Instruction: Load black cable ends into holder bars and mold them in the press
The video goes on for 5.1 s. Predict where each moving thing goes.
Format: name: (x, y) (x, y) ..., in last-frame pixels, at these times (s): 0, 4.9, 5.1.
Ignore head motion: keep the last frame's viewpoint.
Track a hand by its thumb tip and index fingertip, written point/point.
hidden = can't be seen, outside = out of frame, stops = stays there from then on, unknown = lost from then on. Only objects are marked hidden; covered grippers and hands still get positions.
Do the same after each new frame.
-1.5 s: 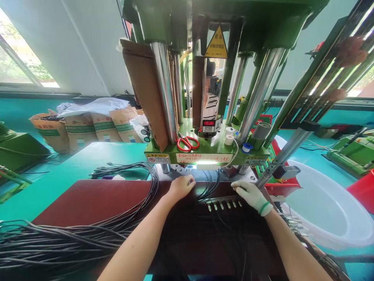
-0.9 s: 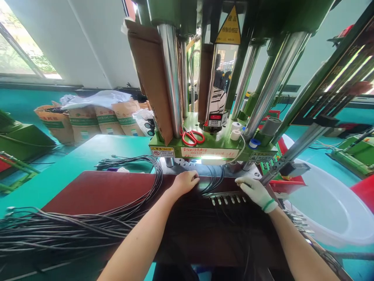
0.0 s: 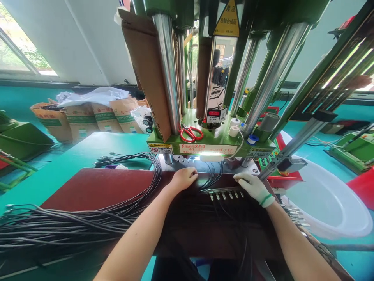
bunch of black cables: (212, 176) (217, 184) (212, 197)
left hand: (196, 175)/(196, 177) (226, 188)/(227, 195) (218, 202)/(220, 211)
right hand: (240, 180)/(235, 179) (234, 144)/(229, 150) (232, 147)/(227, 153)

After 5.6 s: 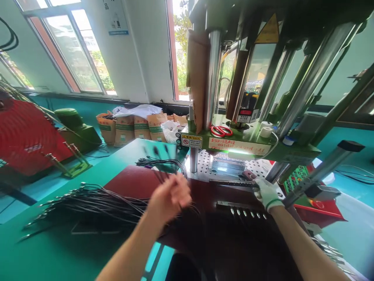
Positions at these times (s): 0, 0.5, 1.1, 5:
metal holder bar: (240, 206) (240, 206) (243, 207) (229, 164)
bunch of black cables: (168, 176) (144, 162) hidden hidden
bunch of black cables: (248, 226) (248, 226) (252, 233) (230, 182)
left hand: (176, 174)/(176, 183) (151, 154)/(151, 158) (235, 242)/(232, 249) (222, 164)/(222, 163)
right hand: (255, 177)/(254, 180) (260, 197)/(255, 192) (273, 214)/(263, 209) (230, 164)/(232, 162)

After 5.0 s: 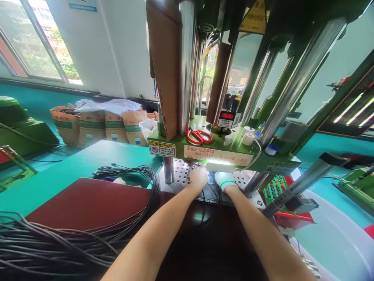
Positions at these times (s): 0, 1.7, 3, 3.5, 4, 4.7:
bunch of black cables: (210, 192) (211, 192) (203, 189) (212, 201) stops
left hand: (202, 172)/(202, 170) (211, 173)/(209, 167) (203, 235)/(207, 224) unknown

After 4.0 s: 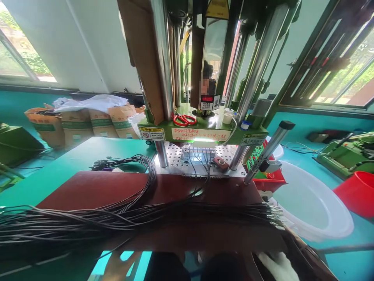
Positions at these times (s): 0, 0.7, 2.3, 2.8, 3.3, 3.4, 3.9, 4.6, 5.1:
bunch of black cables: hidden hidden hidden hidden hidden hidden (227, 198) (230, 202) (246, 241)
left hand: (139, 244)/(134, 237) (138, 244)/(133, 240) (178, 271)/(187, 240) (215, 214)/(215, 209) (212, 196)/(213, 198) (212, 195)/(214, 193) (214, 196)/(217, 194) (222, 207)/(219, 206) outside/(243, 269)

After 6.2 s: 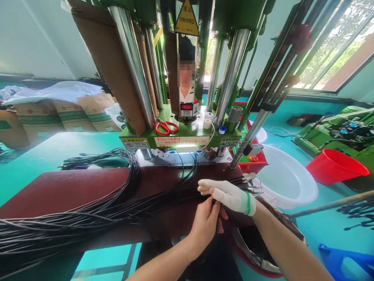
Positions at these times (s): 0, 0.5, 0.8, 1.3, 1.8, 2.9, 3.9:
metal holder bar: hidden (196, 164) (195, 169) (224, 181) (226, 182) (227, 184) (222, 184)
bunch of black cables: (214, 203) (201, 195) (199, 196) (220, 199) hidden (213, 190) (210, 191)
left hand: (221, 199)/(224, 210) (205, 189)/(206, 197) (204, 191)/(203, 197) (229, 200)/(225, 202) unknown
right hand: (211, 190)/(199, 182) (209, 168)/(204, 161) (212, 179)/(208, 174) (236, 193)/(232, 201) (234, 196)/(227, 190) (236, 195)/(230, 185) (235, 197)/(229, 187)

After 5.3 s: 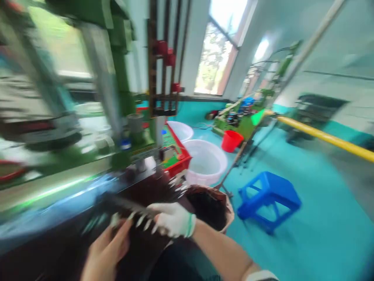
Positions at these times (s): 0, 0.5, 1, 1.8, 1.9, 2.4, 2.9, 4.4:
metal holder bar: (134, 208) (137, 207) (139, 205) (140, 208) (138, 210) (145, 206) (139, 212) (108, 210)
bunch of black cables: (129, 227) (129, 226) (129, 225) (130, 231) (128, 233) (132, 229) (128, 235) (121, 219)

